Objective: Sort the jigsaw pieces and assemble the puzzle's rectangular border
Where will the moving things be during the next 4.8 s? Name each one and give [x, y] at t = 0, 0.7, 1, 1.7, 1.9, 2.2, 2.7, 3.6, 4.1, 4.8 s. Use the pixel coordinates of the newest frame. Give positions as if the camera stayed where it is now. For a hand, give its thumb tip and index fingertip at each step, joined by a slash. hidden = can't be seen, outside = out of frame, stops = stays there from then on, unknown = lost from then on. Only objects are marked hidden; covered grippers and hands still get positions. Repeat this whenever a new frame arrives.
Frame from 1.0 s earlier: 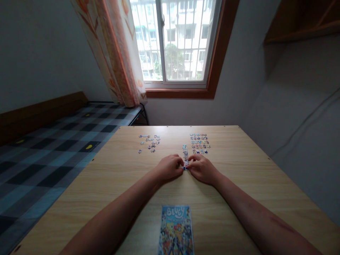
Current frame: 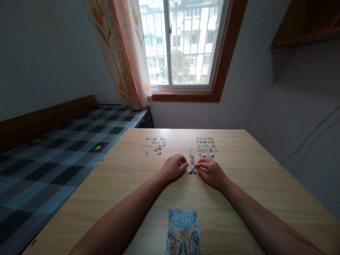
small dark blue jigsaw edge piece: [156, 149] hidden hidden hidden [180, 165] [177, 165] [178, 165] [186, 171] stops
left hand: [186, 165]/[185, 165] [174, 157]/[170, 152] [174, 156]/[168, 148] [179, 159]/[179, 161] [178, 163]/[182, 163] [174, 163]/[179, 159] [177, 165]/[177, 166] [184, 170]/[185, 171] stops
right hand: [198, 168]/[194, 169] [198, 167]/[194, 169] [198, 167]/[194, 169] [198, 166]/[194, 168] [198, 166]/[195, 168] [198, 167]/[194, 169] [195, 173]/[190, 173] [193, 175]/[189, 175] [196, 169]/[191, 168] [196, 169]/[191, 169]

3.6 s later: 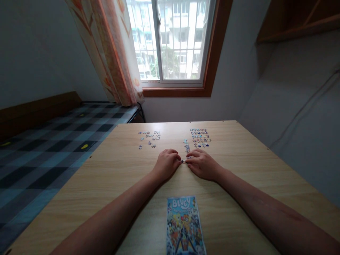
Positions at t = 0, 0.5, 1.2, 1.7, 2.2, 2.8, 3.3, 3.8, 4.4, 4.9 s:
left hand: [180, 162]/[181, 162] [180, 161]/[182, 160] [180, 160]/[182, 160] [182, 165]/[184, 164] [171, 154]/[172, 150] [164, 145]/[159, 141] [173, 158]/[172, 161] [173, 159]/[176, 158] [173, 160]/[175, 158] [172, 161]/[174, 161]
right hand: [189, 165]/[185, 165] [191, 158]/[186, 158] [191, 159]/[187, 159] [190, 162]/[186, 162] [191, 160]/[187, 161] [191, 159]/[187, 161] [191, 160]/[187, 161] [191, 161]/[187, 162] [191, 162]/[186, 162] [188, 168]/[181, 162]

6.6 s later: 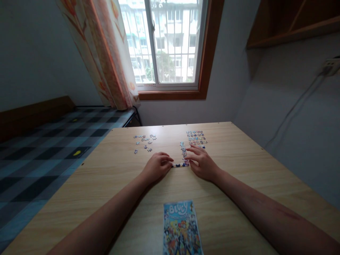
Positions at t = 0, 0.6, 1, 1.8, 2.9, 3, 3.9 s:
left hand: [171, 164]/[174, 163] [168, 163]/[175, 165] [167, 162]/[175, 162] [169, 165]/[176, 167] [142, 150]/[146, 144] [144, 150]/[148, 145] [148, 156]/[147, 155]
right hand: [190, 161]/[184, 160] [192, 164]/[182, 165] [192, 165]/[182, 165] [192, 166]/[182, 167] [192, 162]/[184, 161] [192, 161]/[184, 159] [195, 161]/[187, 160]

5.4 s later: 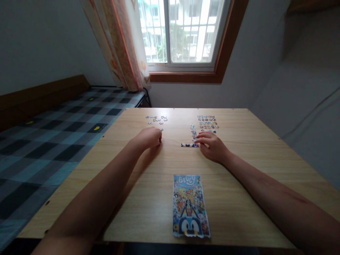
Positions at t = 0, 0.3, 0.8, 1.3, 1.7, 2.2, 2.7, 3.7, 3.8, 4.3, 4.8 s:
small multicolored jigsaw edge piece: hidden [160, 142] [172, 144] [178, 144] [179, 144] [179, 144] [180, 144] [180, 145] [180, 145] [178, 145] [177, 146]
left hand: [157, 144]/[160, 143] [157, 143]/[158, 143] [169, 146]/[170, 146] [178, 145]/[178, 145] [178, 145]/[179, 145] [179, 146]/[179, 145] [181, 141]/[180, 140] [181, 143]/[179, 142] [181, 143]/[180, 142] [177, 139]/[177, 142] [177, 139]/[177, 142]

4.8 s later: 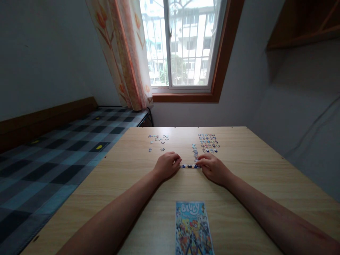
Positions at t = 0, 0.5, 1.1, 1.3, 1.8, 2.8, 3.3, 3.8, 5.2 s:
small light blue jigsaw edge piece: [154, 137] [154, 137] [154, 137] [154, 137] [154, 137] [152, 137] [154, 136] [187, 143] [189, 145]
left hand: [180, 159]/[180, 163] [169, 147]/[168, 154] [176, 153]/[174, 157] [178, 150]/[176, 155] [148, 129]/[148, 130] [152, 137]/[152, 137] [153, 135]/[152, 136] [186, 142]/[188, 142] [187, 144]/[189, 144]
right hand: [203, 165]/[195, 166] [202, 163]/[195, 163] [201, 161]/[194, 156] [199, 156]/[192, 151] [200, 144]/[194, 140] [197, 145]/[193, 141] [197, 145]/[193, 142] [197, 147]/[193, 145] [196, 149]/[192, 148]

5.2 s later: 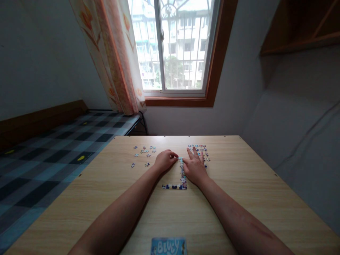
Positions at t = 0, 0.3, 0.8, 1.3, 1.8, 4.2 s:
left hand: [176, 158]/[178, 158] [177, 158]/[178, 157] [177, 158]/[178, 157] [177, 159]/[179, 158] [178, 156]/[179, 157] [137, 161]/[136, 158]

